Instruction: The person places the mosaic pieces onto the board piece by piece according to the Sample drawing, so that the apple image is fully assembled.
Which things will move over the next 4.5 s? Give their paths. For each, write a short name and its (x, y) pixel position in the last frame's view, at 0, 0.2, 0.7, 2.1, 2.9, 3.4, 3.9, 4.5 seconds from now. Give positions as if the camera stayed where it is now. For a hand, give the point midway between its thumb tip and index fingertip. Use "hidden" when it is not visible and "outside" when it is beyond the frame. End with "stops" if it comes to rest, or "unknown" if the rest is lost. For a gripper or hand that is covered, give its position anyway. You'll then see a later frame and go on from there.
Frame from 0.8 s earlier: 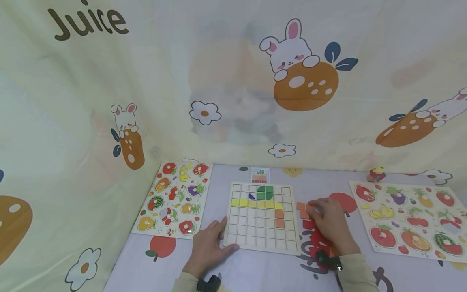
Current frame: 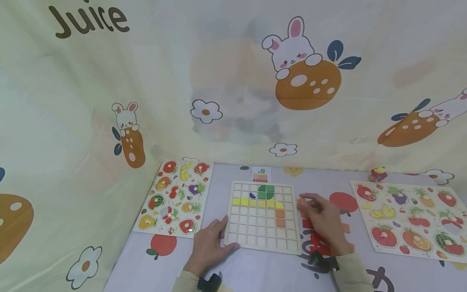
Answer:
orange square mosaic tile: (301, 204) (291, 203) (273, 209) (271, 212) stops
orange square mosaic tile: hidden hidden hidden (300, 203) (303, 204) (294, 199) (275, 217) (271, 220)
right hand: (305, 197) (295, 199) (279, 206) (300, 198) (306, 197) (299, 196) (281, 214) (277, 216)

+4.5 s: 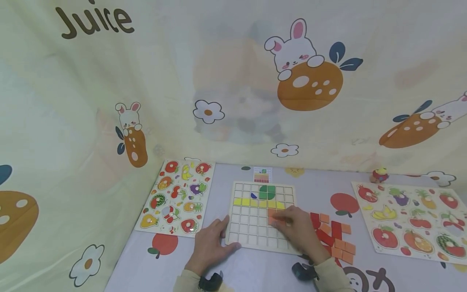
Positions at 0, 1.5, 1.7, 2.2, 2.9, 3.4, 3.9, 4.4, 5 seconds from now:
orange square mosaic tile: hidden (305, 216) (303, 216) (305, 210) (280, 209) (266, 212) stops
right hand: (278, 217) (310, 215) (310, 215) (310, 203) (286, 202) (272, 208) (270, 207) (271, 207) (323, 212)

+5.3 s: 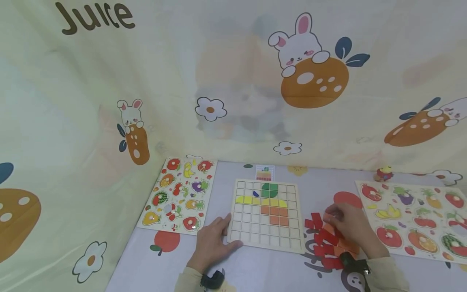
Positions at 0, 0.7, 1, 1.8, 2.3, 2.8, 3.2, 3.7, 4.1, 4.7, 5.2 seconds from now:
orange square mosaic tile: (328, 217) (317, 202) (292, 204) (266, 218) stops
orange square mosaic tile: (328, 228) (328, 228) (328, 228) (328, 228) (328, 228) (328, 228) (328, 228) (328, 229) (328, 228) (305, 203) (277, 203)
right hand: (328, 214) (319, 196) (296, 200) (271, 216) (271, 215) (273, 214) (308, 213) (331, 225) (332, 225) (308, 200) (282, 201)

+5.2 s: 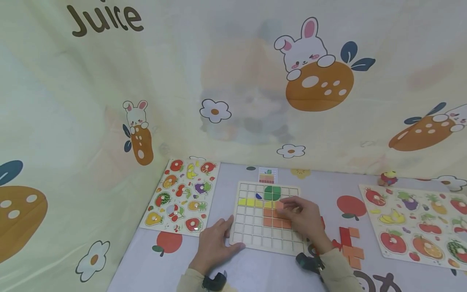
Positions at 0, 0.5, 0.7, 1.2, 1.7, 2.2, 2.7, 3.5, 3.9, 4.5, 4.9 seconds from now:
orange square mosaic tile: (279, 205) (261, 212) stops
orange square mosaic tile: (354, 232) (354, 232) (354, 232) (354, 232) (354, 232) (354, 232) (354, 232) (354, 231) (352, 226) (309, 207) (279, 206)
right hand: (285, 204) (267, 209) (265, 211) (266, 209) (264, 210) (270, 206) (338, 213) (358, 228) (350, 218) (314, 203) (285, 204)

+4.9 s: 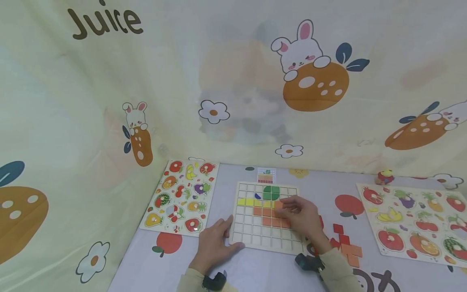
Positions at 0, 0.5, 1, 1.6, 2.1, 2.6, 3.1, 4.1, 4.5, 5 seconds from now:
orange square mosaic tile: (278, 205) (258, 217) stops
orange square mosaic tile: (356, 251) (356, 251) (356, 251) (356, 251) (356, 251) (355, 252) (355, 249) (283, 206) (258, 208) (251, 212)
right hand: (284, 204) (264, 215) (264, 217) (274, 215) (337, 232) (350, 246) (352, 241) (288, 203) (264, 204) (256, 210)

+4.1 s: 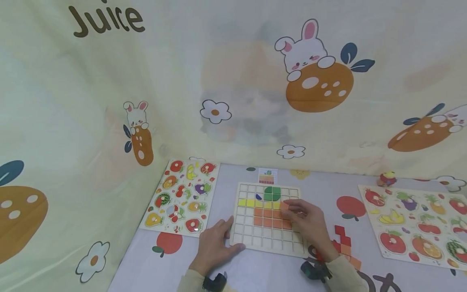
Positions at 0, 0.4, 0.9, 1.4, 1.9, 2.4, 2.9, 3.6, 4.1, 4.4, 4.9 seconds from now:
orange square mosaic tile: (285, 208) (260, 208) (252, 213) stops
orange square mosaic tile: (344, 259) (344, 259) (344, 259) (344, 259) (344, 259) (344, 259) (344, 259) (344, 259) (345, 262) (346, 262) (336, 238)
right hand: (289, 204) (265, 205) (257, 210) (256, 208) (256, 208) (291, 214) (344, 252) (346, 256) (347, 258) (346, 256) (333, 230)

